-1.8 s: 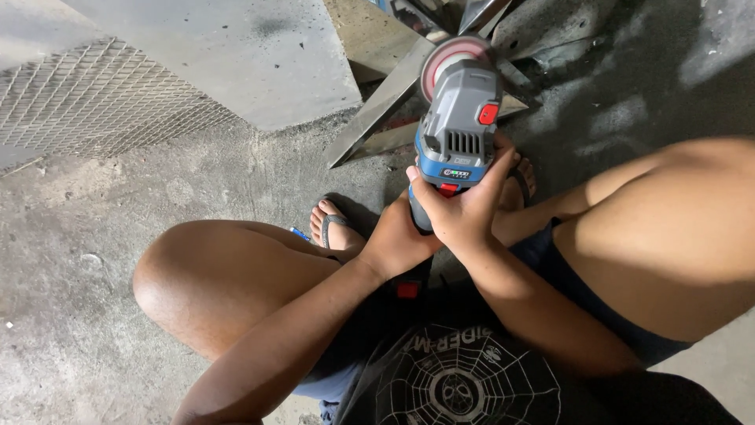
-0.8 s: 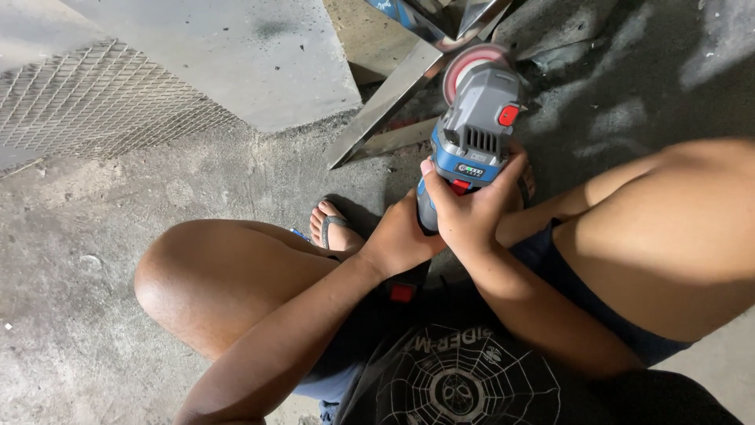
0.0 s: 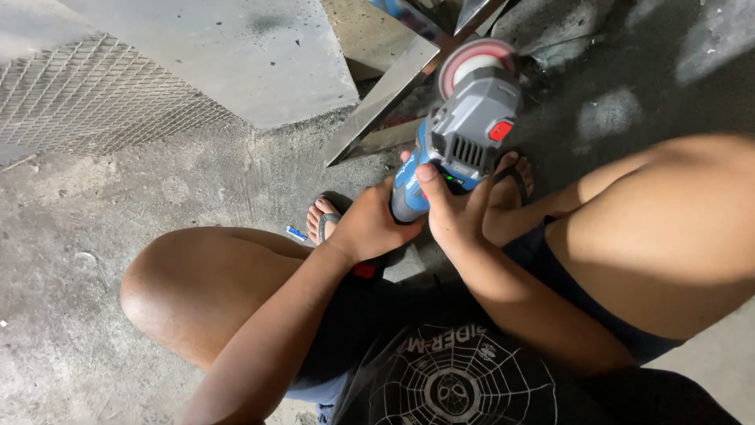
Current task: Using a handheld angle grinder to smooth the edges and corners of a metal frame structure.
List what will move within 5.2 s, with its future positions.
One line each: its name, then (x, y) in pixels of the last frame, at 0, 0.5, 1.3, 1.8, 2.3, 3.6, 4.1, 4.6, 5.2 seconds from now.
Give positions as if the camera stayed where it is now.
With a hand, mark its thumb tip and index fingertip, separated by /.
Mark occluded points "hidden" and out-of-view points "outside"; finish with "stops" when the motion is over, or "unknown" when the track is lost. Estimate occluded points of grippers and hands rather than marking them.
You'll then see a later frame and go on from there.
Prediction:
blue and gray angle grinder: (453, 146) (447, 139) (445, 138) (438, 138) (448, 140) (454, 138) (430, 127) (448, 128) (435, 123)
left hand: (427, 226)/(406, 200) (426, 226)/(407, 198) (424, 221)/(405, 190) (418, 221)/(402, 189) (425, 223)/(408, 186) (431, 220)/(411, 188) (437, 214)/(411, 187) (432, 222)/(410, 191) (433, 225)/(401, 199)
right hand: (423, 176)/(466, 129) (415, 160)/(452, 122) (412, 162)/(456, 114) (405, 167)/(437, 109) (423, 162)/(451, 120) (428, 161)/(462, 121) (389, 149)/(436, 88) (422, 154)/(459, 106) (400, 155)/(431, 92)

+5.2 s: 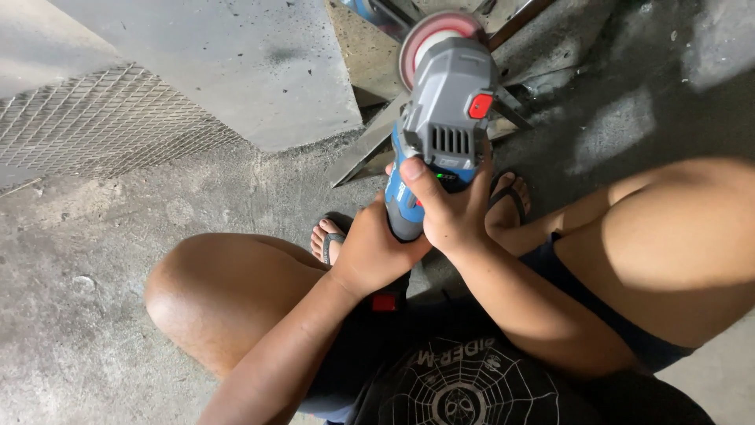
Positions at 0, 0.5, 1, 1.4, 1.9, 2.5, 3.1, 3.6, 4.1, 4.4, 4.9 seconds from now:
blue and gray angle grinder: (440, 143) (458, 152) (440, 148) (443, 155) (435, 152) (444, 150) (431, 148) (440, 151) (427, 150) (437, 150) (440, 150)
left hand: (438, 238)/(407, 214) (456, 250)/(426, 221) (448, 238)/(415, 214) (447, 236)/(423, 209) (442, 235)/(416, 208) (438, 236)/(413, 208) (429, 226)/(407, 204) (433, 234)/(411, 204) (428, 228)/(405, 203) (435, 237)/(408, 212) (438, 240)/(416, 213)
right hand: (410, 170)/(437, 115) (437, 172)/(437, 148) (413, 177)/(438, 118) (417, 178)/(450, 128) (393, 173)/(443, 118) (416, 174)/(459, 125) (397, 176)/(438, 116) (412, 175)/(457, 128) (392, 174)/(434, 116) (406, 175)/(444, 122) (409, 174)/(448, 127)

